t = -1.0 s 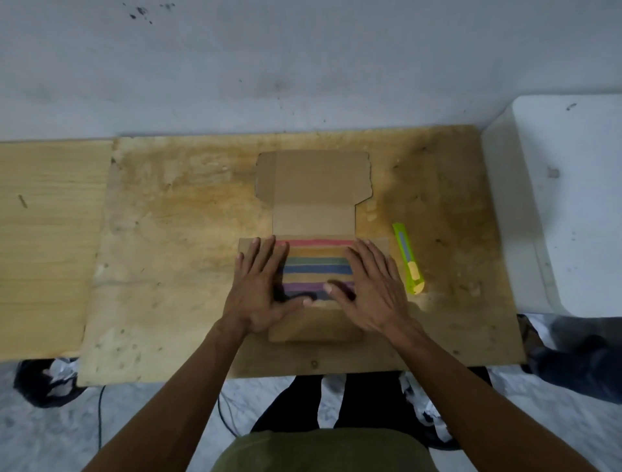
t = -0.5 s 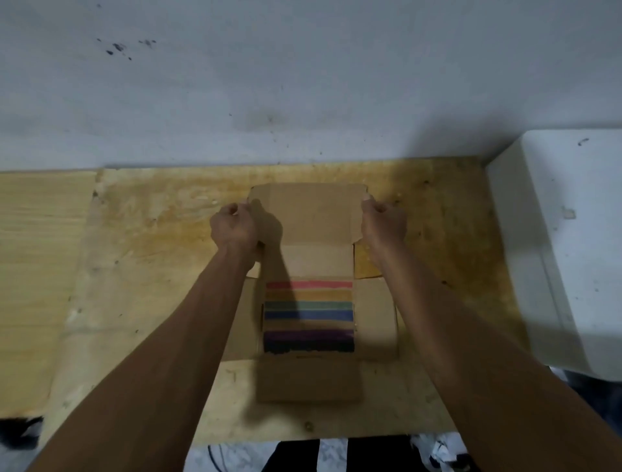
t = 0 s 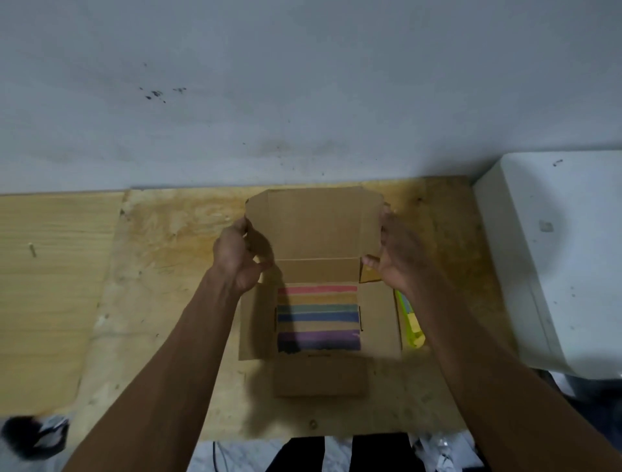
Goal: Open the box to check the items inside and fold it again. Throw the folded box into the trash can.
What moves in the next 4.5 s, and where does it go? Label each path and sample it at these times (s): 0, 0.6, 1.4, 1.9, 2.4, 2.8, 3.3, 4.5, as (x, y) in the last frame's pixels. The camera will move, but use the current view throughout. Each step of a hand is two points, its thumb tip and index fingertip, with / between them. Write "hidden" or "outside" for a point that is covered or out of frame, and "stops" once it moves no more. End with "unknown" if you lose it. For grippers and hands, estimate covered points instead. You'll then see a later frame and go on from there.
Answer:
brown cardboard box with rainbow stripes inside: (318, 290) (321, 340) (320, 345) (319, 345) (316, 344) (316, 343) (316, 340) outside
left hand: (248, 222)/(263, 222) (234, 237)/(279, 270) (305, 347)/(297, 313) (303, 352)/(237, 303) (291, 350)/(268, 303) (292, 335)/(293, 322) (298, 332)/(280, 301) outside
right hand: (380, 209)/(364, 211) (388, 249)/(356, 269) (339, 343)/(343, 308) (346, 348)/(393, 307) (336, 345)/(351, 308) (338, 333)/(340, 309) (331, 328)/(362, 304) outside

